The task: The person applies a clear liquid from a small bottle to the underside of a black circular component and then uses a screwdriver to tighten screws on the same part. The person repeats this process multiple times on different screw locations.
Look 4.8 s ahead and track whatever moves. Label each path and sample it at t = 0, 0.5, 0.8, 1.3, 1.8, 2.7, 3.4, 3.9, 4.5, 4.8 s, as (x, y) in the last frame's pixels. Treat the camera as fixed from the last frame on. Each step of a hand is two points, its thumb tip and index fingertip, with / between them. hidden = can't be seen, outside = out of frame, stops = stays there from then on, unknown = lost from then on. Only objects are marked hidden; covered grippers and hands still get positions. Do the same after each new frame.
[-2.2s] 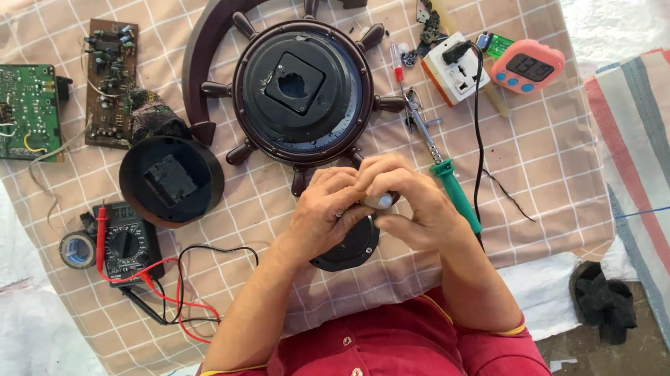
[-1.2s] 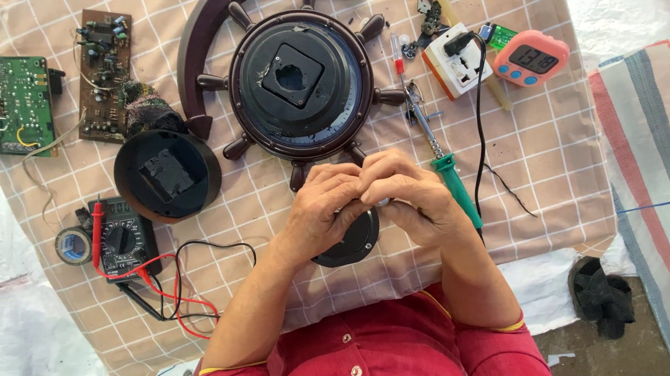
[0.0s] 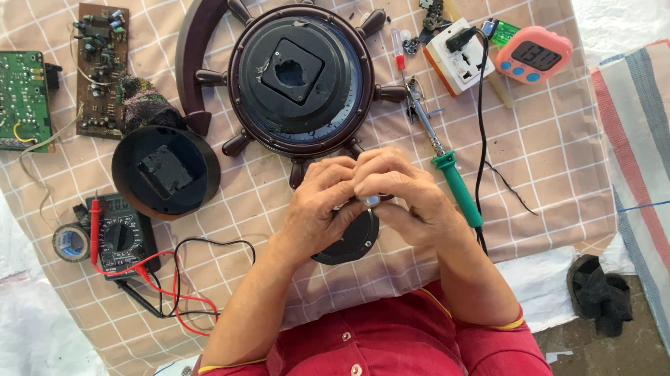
clear yellowish screwdriver with silver cap: (370, 200) (375, 197) (376, 200) (373, 198) (374, 199) (372, 199) (279, 207) (282, 209) (288, 213) (289, 213)
left hand: (371, 199)/(370, 187) (370, 197)/(372, 187) (373, 200)/(374, 188) (368, 198)/(371, 188) (371, 200)/(372, 188) (372, 205)/(372, 184) (292, 212)/(293, 193) (293, 212)/(295, 193) (298, 213)/(299, 194) (298, 214)/(300, 195)
right hand: (373, 206)/(357, 192) (383, 207)/(357, 195) (374, 215)/(357, 199) (377, 207)/(355, 196) (373, 210)/(356, 196) (367, 210)/(359, 193) (388, 183)/(376, 172) (385, 180)/(376, 174) (383, 177)/(371, 173) (381, 176)/(369, 173)

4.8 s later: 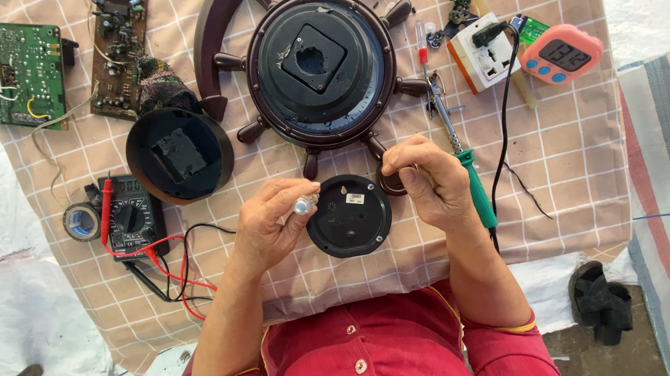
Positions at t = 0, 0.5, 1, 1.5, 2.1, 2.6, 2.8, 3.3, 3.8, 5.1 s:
clear yellowish screwdriver with silver cap: (306, 204) (305, 205) (311, 213) (315, 210) (314, 220) (325, 219) (324, 217) (336, 217) (424, 261) (392, 260)
right hand: (403, 170)/(390, 166) (370, 203)/(349, 190) (302, 215)/(281, 211) (318, 214)/(303, 202) (306, 228)/(297, 214) (303, 236)/(298, 214) (310, 224)/(298, 213) (338, 233)/(331, 214) (429, 282)/(428, 259) (383, 274)/(385, 256)

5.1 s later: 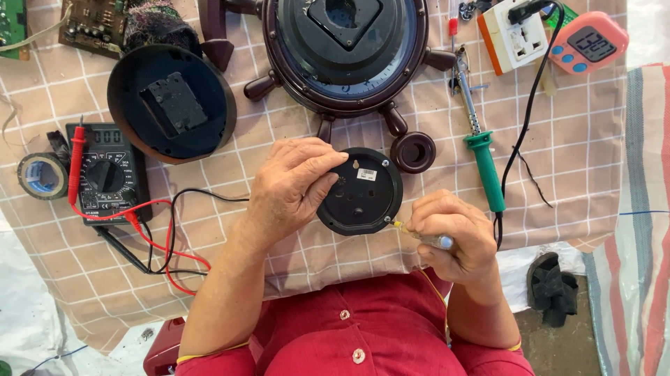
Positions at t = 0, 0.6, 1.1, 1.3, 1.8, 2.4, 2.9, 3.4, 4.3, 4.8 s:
clear yellowish screwdriver with silver cap: (424, 235) (423, 245) (421, 241) (423, 241) (422, 241) (426, 238) (430, 235) (428, 245) (300, 175) (315, 173)
left hand: (336, 171)/(345, 155) (347, 188)/(357, 174) (408, 243)/(407, 214) (411, 243)/(406, 219) (417, 245)/(415, 226) (410, 234)/(413, 225) (409, 230)/(417, 220) (407, 236)/(409, 225) (325, 181)/(324, 169) (332, 172)/(335, 158)
right hand: (415, 249)/(414, 231) (407, 264)/(409, 245) (392, 244)/(412, 234) (393, 242)/(411, 232) (411, 256)/(410, 236) (445, 254)/(421, 247) (440, 251)/(422, 237) (424, 256)/(412, 244) (437, 180)/(428, 180) (426, 180)/(414, 179)

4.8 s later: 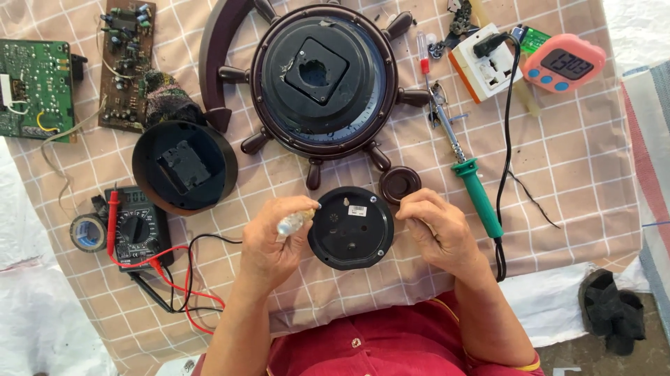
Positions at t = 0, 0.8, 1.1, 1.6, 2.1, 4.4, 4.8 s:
clear yellowish screwdriver with silver cap: (296, 220) (313, 236) (314, 247) (316, 232) (317, 229) (311, 218) (312, 243)
left hand: (312, 218)/(314, 205) (311, 234)/(335, 213) (321, 238)/(330, 212) (320, 225)/(327, 210) (320, 229)/(324, 206) (319, 219)/(321, 202) (314, 233)/(321, 204)
right hand: (408, 216)/(396, 216) (312, 246)/(294, 229) (304, 270)/(284, 249) (310, 254)/(291, 239) (298, 255)/(296, 235) (539, 316)/(479, 272) (314, 249)/(299, 240)

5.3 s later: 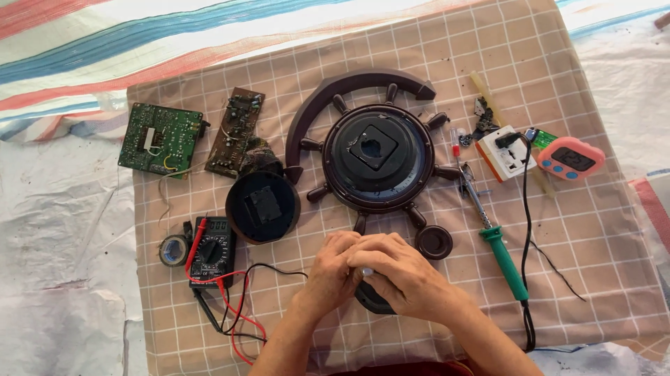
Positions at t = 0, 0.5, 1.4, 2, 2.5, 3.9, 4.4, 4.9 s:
clear yellowish screwdriver with silver cap: (365, 270) (361, 243) (406, 244) (411, 249) (419, 257) (430, 253) (426, 253) (423, 261)
left hand: (368, 264)/(371, 249) (363, 242)/(371, 231) (420, 246)/(425, 237) (422, 251)/(428, 241) (434, 257)/(438, 242) (427, 255)/(425, 247) (431, 256)/(434, 246) (425, 256)/(418, 252)
right hand: (366, 274)/(353, 264) (438, 261)/(426, 248) (452, 262)/(440, 259) (452, 261)/(439, 258) (453, 262)/(439, 259) (442, 253)/(437, 248) (437, 254)/(423, 241) (428, 262)/(414, 249)

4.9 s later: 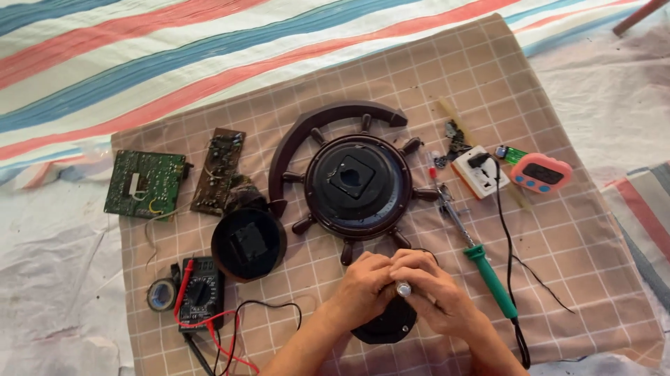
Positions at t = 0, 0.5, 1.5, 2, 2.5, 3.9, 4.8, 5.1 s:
clear yellowish screwdriver with silver cap: (402, 287) (397, 281) (406, 266) (405, 267) (415, 270) (441, 269) (429, 289) (428, 304)
left hand: (405, 281)/(399, 278) (405, 279)/(407, 269) (414, 271)/(413, 265) (411, 272)/(403, 269) (391, 270)/(397, 260) unknown
right hand: (405, 289)/(391, 277) (409, 286)/(394, 267) (416, 272)/(402, 252) (413, 280)/(401, 256) (412, 277)/(404, 259) (435, 277)/(449, 264) (422, 297)/(428, 283) (418, 312)/(424, 300)

